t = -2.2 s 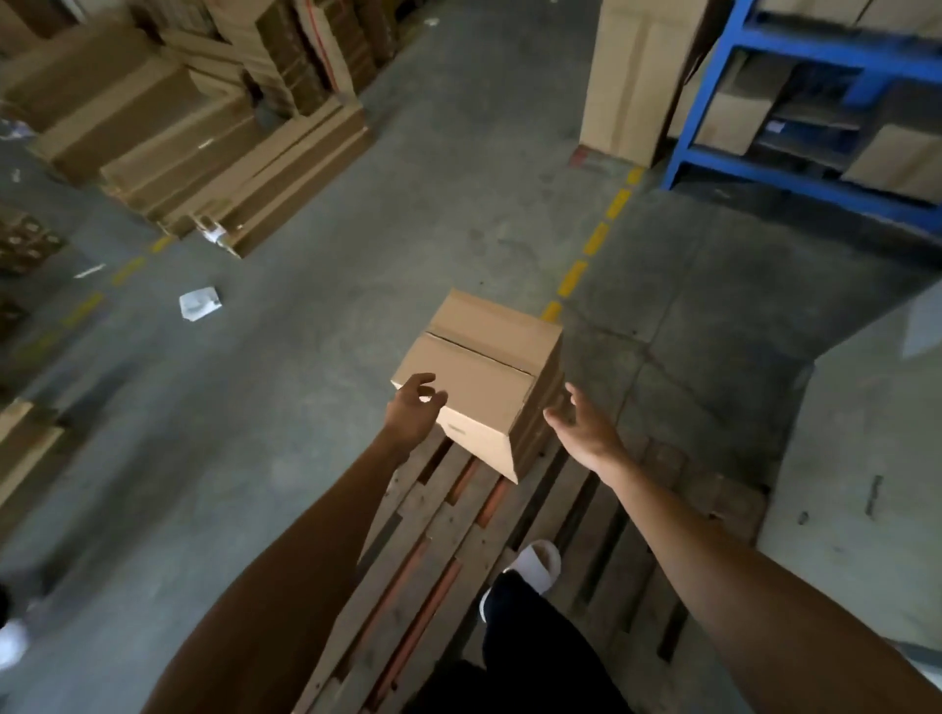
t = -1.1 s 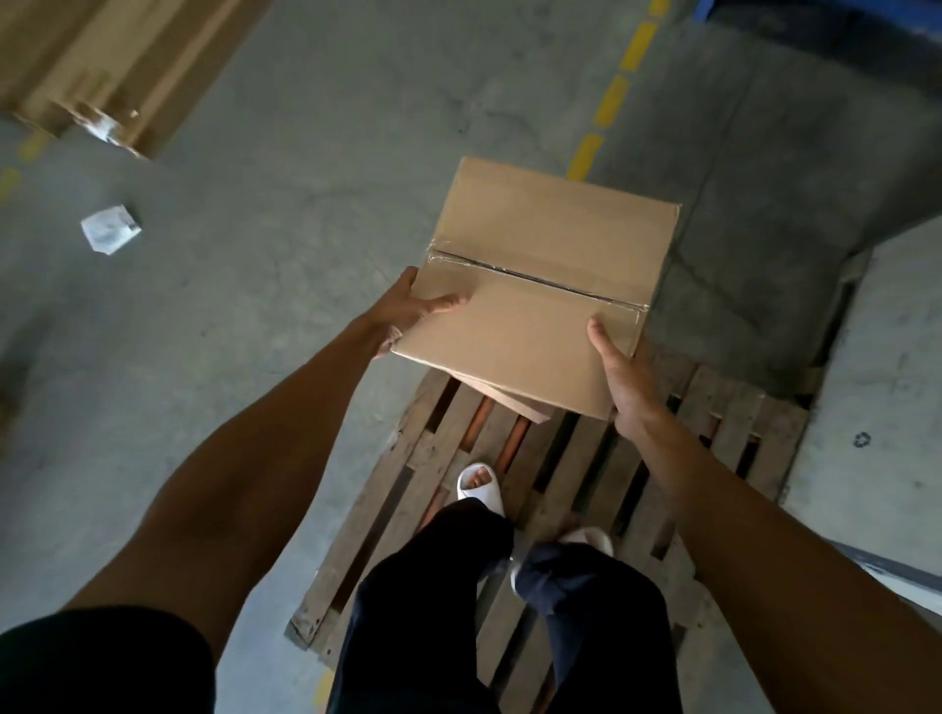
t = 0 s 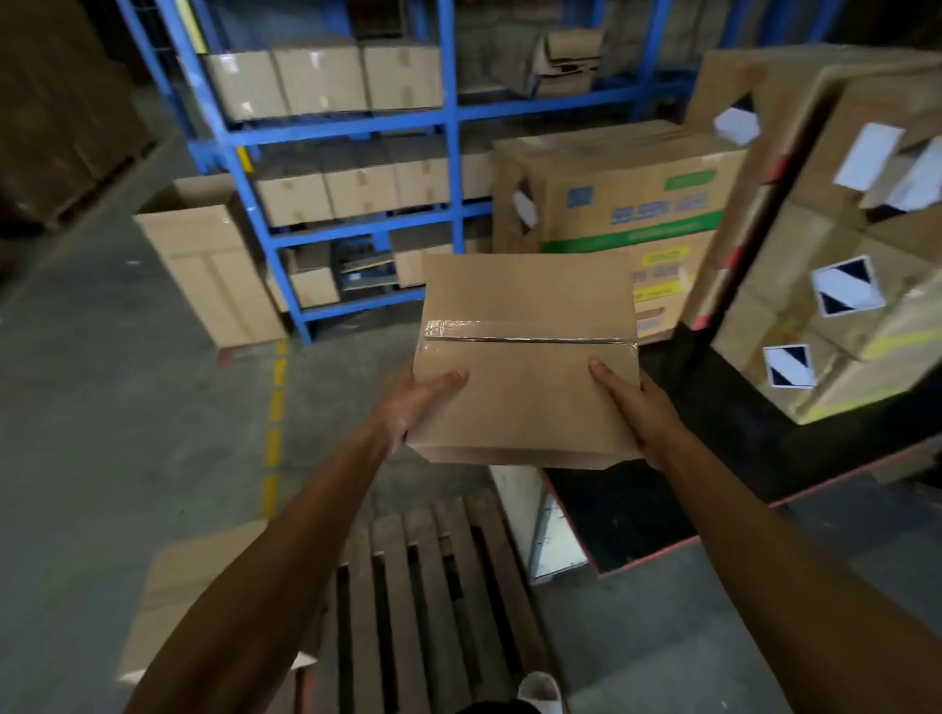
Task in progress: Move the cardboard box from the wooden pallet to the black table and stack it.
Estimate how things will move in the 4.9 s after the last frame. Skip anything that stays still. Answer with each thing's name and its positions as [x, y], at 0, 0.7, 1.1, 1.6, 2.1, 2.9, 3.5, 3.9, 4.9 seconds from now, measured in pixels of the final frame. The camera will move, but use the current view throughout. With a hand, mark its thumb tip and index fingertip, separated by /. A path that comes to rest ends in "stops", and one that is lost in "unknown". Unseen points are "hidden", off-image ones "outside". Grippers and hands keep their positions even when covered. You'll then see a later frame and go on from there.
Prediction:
plain cardboard box with dark taped seam: [527, 356] [679, 356] [692, 369] [682, 381] [677, 384] [669, 401] stops
plain taped cardboard box: [191, 596] [191, 596] [191, 596] [191, 596] [191, 596] [191, 596] [191, 596] [191, 596] [207, 583]
left hand: [466, 376]/[457, 369] [654, 355]/[639, 350] [704, 367]/[681, 370] [711, 367]/[664, 378] [708, 381]/[664, 383] [694, 378]/[652, 369] [572, 604]/[535, 598] outside [154, 616]/[127, 625]
right hand: [591, 358]/[598, 363] [746, 342]/[746, 347] [766, 344]/[755, 352] [760, 353]/[754, 351] [764, 357]/[757, 351] [751, 351]/[746, 329] [585, 533]/[565, 519] [413, 609]/[400, 591] [216, 579]/[252, 549]

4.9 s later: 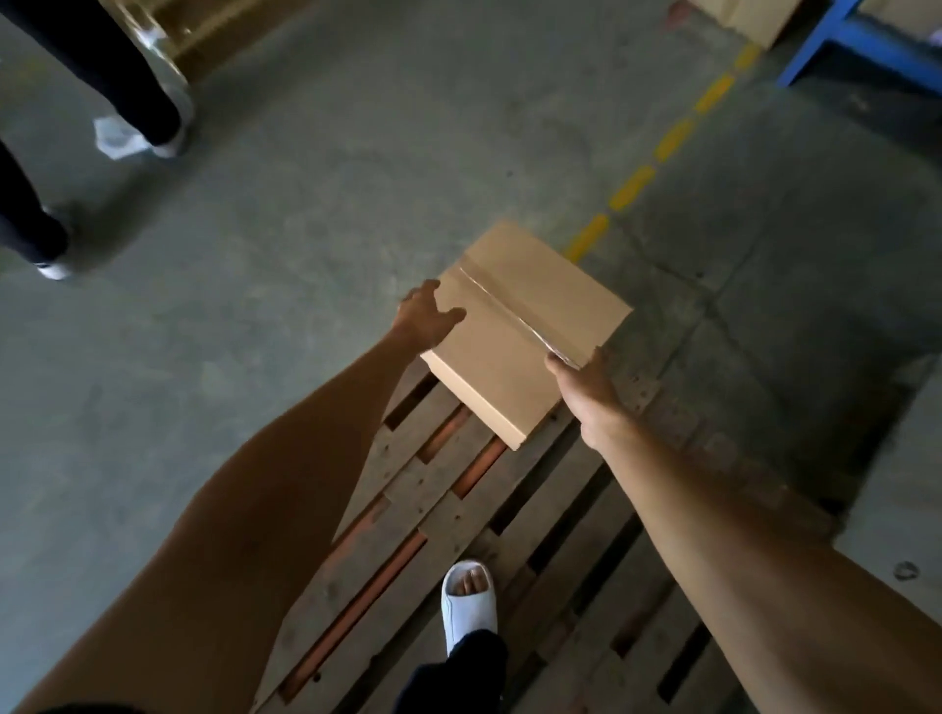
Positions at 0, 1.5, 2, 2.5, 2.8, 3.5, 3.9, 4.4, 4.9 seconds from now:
plain taped cardboard box: [523, 324] outside hidden hidden hidden hidden hidden hidden hidden

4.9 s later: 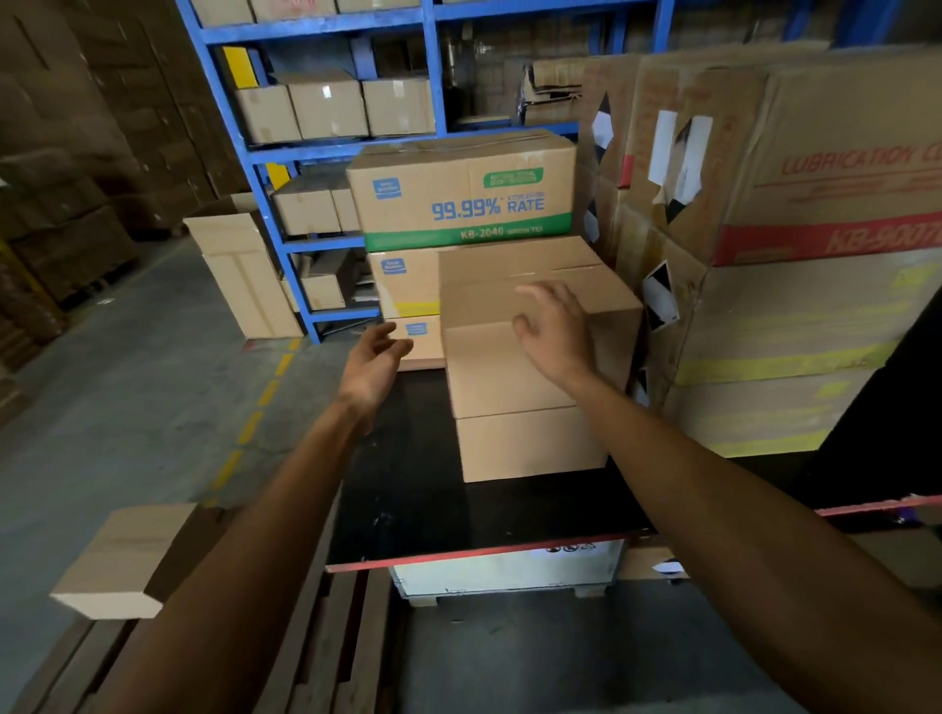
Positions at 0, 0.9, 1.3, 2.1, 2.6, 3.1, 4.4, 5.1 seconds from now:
plain taped cardboard box: [135, 558] [135, 558] [135, 558] [152, 553] [118, 557] [59, 448] [180, 197] [522, 188]
left hand: [408, 341]/[395, 324] [59, 535]/[64, 526] [13, 540]/[21, 537] [97, 564]/[76, 574] [58, 588]/[50, 597] outside [44, 229]/[68, 229] [420, 160]/[426, 179]
right hand: [521, 323]/[517, 298] [144, 492]/[153, 489] [89, 506]/[110, 502] [146, 556]/[174, 560] [127, 539]/[155, 533] [98, 426]/[129, 421] [261, 159]/[322, 181] [647, 125]/[650, 151]

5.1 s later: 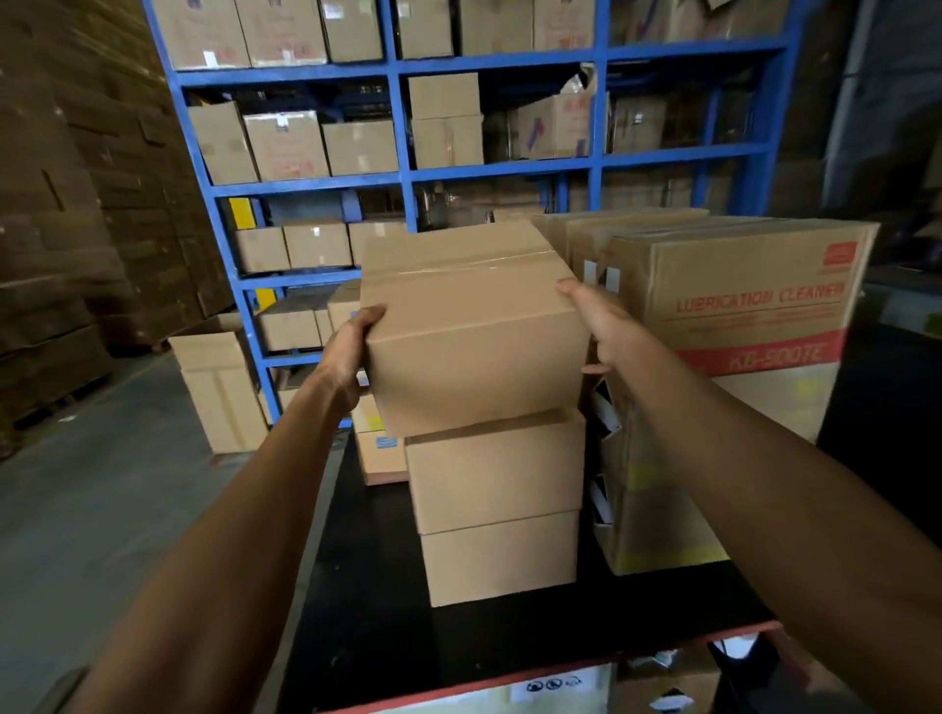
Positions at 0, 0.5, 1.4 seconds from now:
plain taped cardboard box: [471, 327] [490, 353] [490, 355]
left hand: [386, 309]/[391, 322] [410, 330]/[413, 336] [430, 373]/[421, 369]
right hand: [561, 283]/[570, 298] [573, 310]/[570, 321] [570, 362]/[573, 358]

